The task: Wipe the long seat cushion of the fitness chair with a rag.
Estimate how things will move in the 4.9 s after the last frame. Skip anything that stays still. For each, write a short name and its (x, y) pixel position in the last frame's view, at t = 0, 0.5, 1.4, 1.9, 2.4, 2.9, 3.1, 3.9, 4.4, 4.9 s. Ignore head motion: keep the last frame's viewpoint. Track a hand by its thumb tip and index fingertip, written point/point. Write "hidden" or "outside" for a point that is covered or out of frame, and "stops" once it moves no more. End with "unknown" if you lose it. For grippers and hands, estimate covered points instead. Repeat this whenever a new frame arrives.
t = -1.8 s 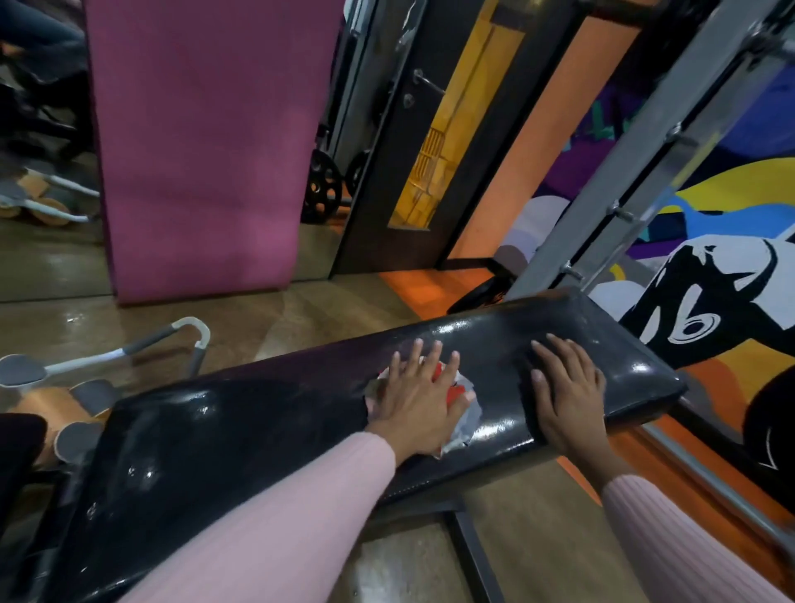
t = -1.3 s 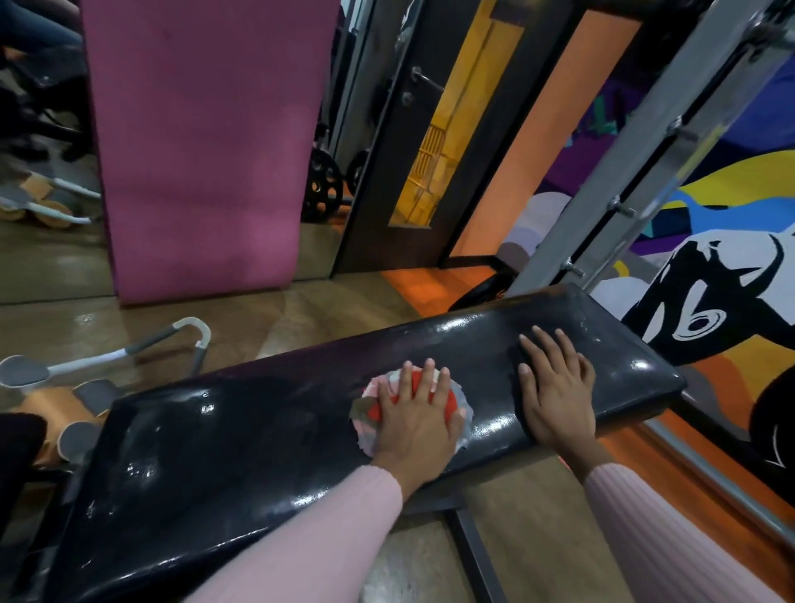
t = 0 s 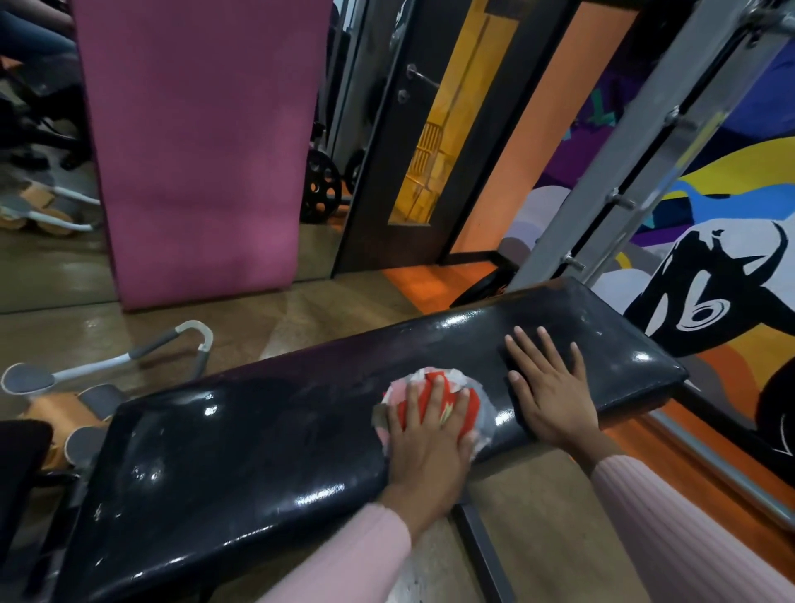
red and white rag: (434, 413) (417, 418) (378, 446) (362, 442) (354, 445) (338, 430) (371, 406) (327, 424) (333, 409) (315, 400)
left hand: (469, 434)/(462, 403) (451, 435)/(449, 405) (415, 476)/(406, 433) (398, 465)/(390, 427) (386, 459)/(379, 428) (372, 443)/(371, 414) (402, 421)/(403, 400) (364, 437)/(366, 405) (369, 413)/(373, 382) (351, 399)/(348, 366)
right hand: (515, 369)/(511, 336) (515, 368)/(513, 334) (504, 371)/(497, 336) (503, 372)/(498, 339) (503, 373)/(494, 342) stops

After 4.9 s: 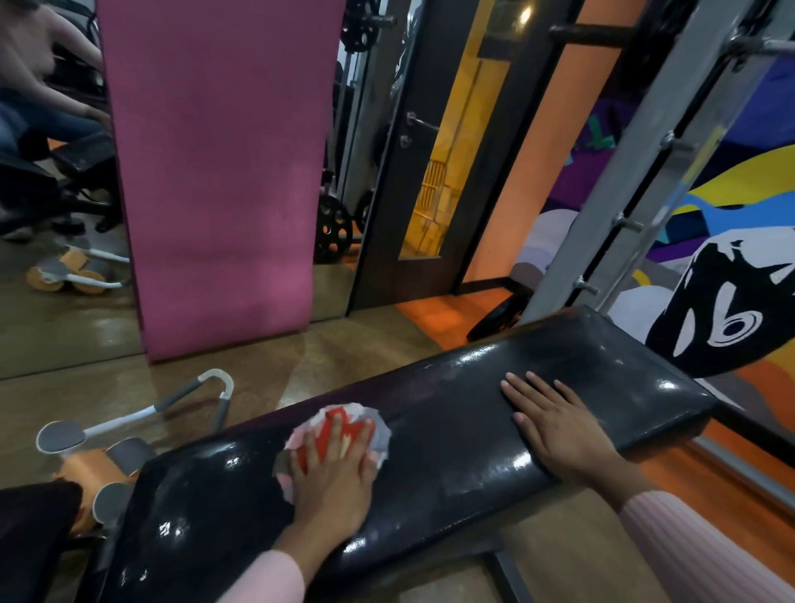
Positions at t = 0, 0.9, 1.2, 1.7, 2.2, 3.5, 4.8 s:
red and white rag: (333, 450) (327, 433) (368, 448) (376, 449) (368, 455) (274, 439) (368, 453)
left hand: (368, 447)/(364, 412) (361, 428)/(337, 398) (403, 447)/(393, 411) (415, 448)/(406, 411) (405, 458)/(401, 420) (304, 425)/(297, 403) (407, 457)/(409, 421)
right hand: (520, 410)/(507, 379) (426, 434)/(419, 398) (425, 435)/(417, 401) (426, 435)/(417, 402) (425, 434)/(415, 403) stops

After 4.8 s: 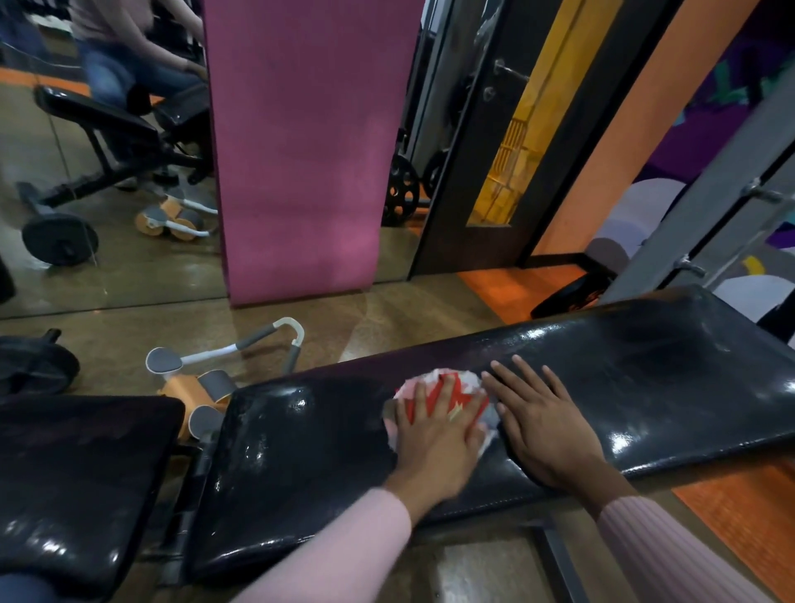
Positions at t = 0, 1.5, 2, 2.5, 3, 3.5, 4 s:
red and white rag: (441, 413) (403, 452) (380, 454) (378, 446) (367, 455) (359, 456) (343, 461)
left hand: (481, 422)/(485, 387) (444, 451)/(438, 410) (419, 458)/(415, 416) (417, 438)/(411, 401) (405, 446)/(397, 408) (397, 452)/(394, 417) (385, 450)/(377, 415)
right hand: (502, 405)/(488, 374) (484, 414)/(471, 374) (469, 420)/(454, 383) stops

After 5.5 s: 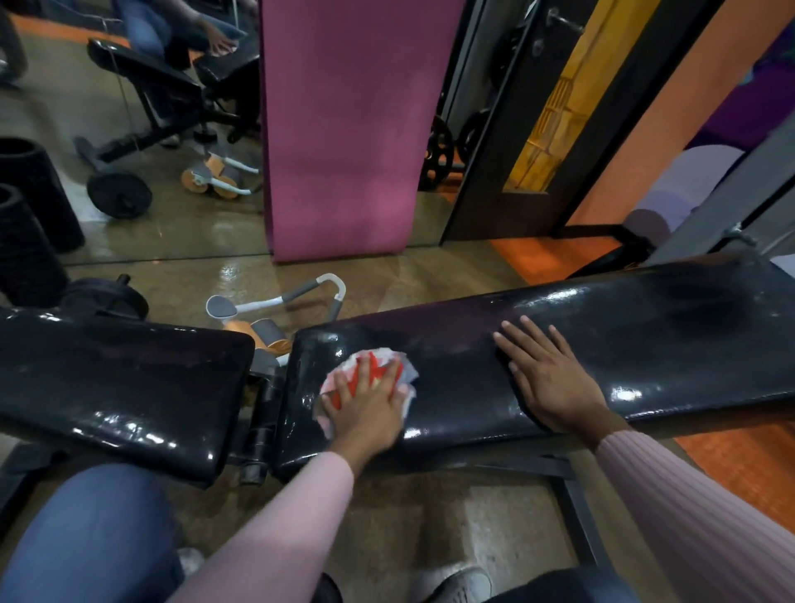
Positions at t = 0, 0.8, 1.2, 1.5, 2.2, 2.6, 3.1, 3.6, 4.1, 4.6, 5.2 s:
red and white rag: (368, 392) (340, 433) (310, 428) (340, 403) (319, 414) (322, 392) (325, 363) (334, 357) (347, 352) (325, 350) (316, 348)
left hand: (403, 381)/(396, 355) (380, 427)/(371, 393) (342, 413)/(330, 384) (373, 392)/(363, 364) (352, 402)/(333, 377) (350, 383)/(323, 354) (350, 351)/(325, 334) (359, 346)/(340, 325) (375, 342)/(361, 321) (351, 340)/(342, 321) (340, 340)/(335, 323)
right hand: (515, 363)/(501, 333) (514, 362)/(500, 333) (513, 363)/(501, 335) (514, 364)/(501, 335) (514, 363)/(499, 335) (513, 360)/(500, 334) (514, 363)/(499, 336) (513, 362)/(497, 336) (509, 363)/(491, 345) (456, 345)/(468, 351) (456, 349)/(456, 347)

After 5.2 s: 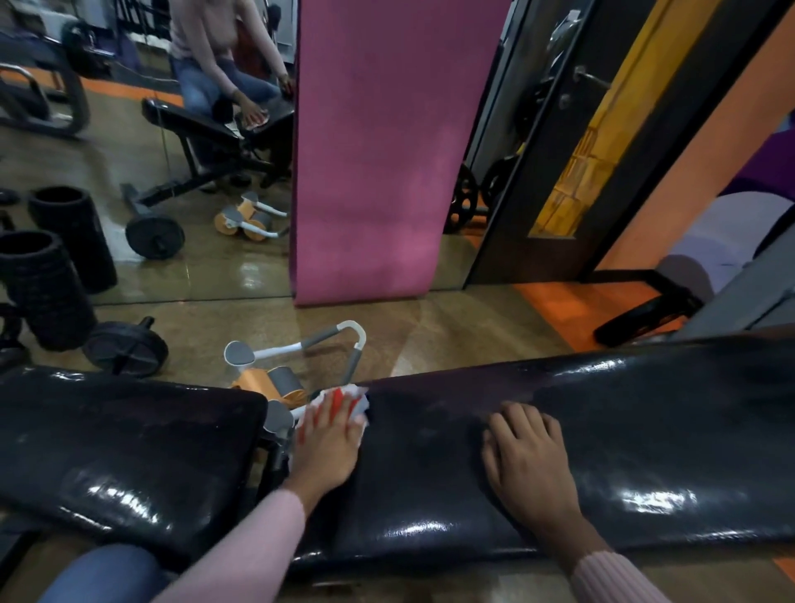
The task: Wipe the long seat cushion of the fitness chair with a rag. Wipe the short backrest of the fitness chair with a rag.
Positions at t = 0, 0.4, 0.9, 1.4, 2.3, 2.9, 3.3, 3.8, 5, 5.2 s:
red and white rag: (332, 418) (364, 404) (363, 398) (370, 404) (373, 425) (361, 416) (378, 446) (362, 460) (312, 553) (315, 537)
left hand: (359, 412)/(354, 388) (394, 393)/(396, 373) (394, 387)/(396, 366) (405, 398)/(408, 372) (408, 423)/(407, 392) (393, 413)/(392, 385) (422, 450)/(420, 412) (406, 461)/(405, 423) (283, 547)/(296, 552) (241, 550)/(263, 537)
right hand: (491, 433)/(490, 429) (480, 442)/(473, 424) (441, 444)/(430, 426) (436, 462)/(418, 427) (436, 455)/(421, 430) (437, 453)/(422, 428) (432, 454)/(421, 430) (430, 453)/(416, 428) (292, 514)/(307, 503) (275, 561)/(296, 496)

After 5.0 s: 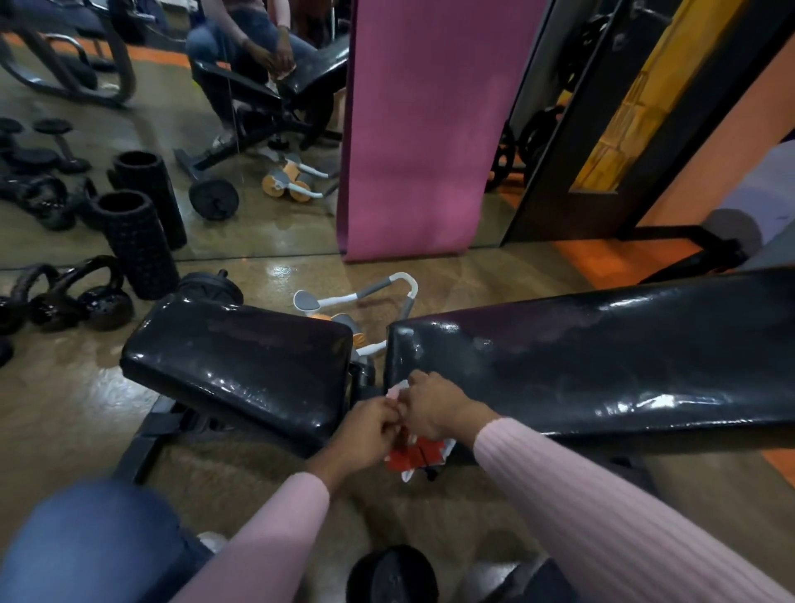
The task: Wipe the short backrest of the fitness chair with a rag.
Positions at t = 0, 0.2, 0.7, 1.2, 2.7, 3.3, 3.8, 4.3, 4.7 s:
red and white rag: (416, 434) (415, 424) (336, 389) (304, 389) (311, 369) (290, 372) (291, 368) (283, 374) (309, 346)
left hand: (395, 427)/(404, 432) (362, 428)/(375, 422) (251, 314)/(249, 303) (191, 318)/(190, 312) stops
right hand: (399, 405)/(405, 402) (387, 439)/(395, 396) (341, 366)/(337, 369) (283, 390)/(312, 358) (291, 364)/(315, 339) (267, 374)/(283, 343) (274, 374)/(281, 342) (263, 387)/(276, 350) (290, 341)/(301, 315)

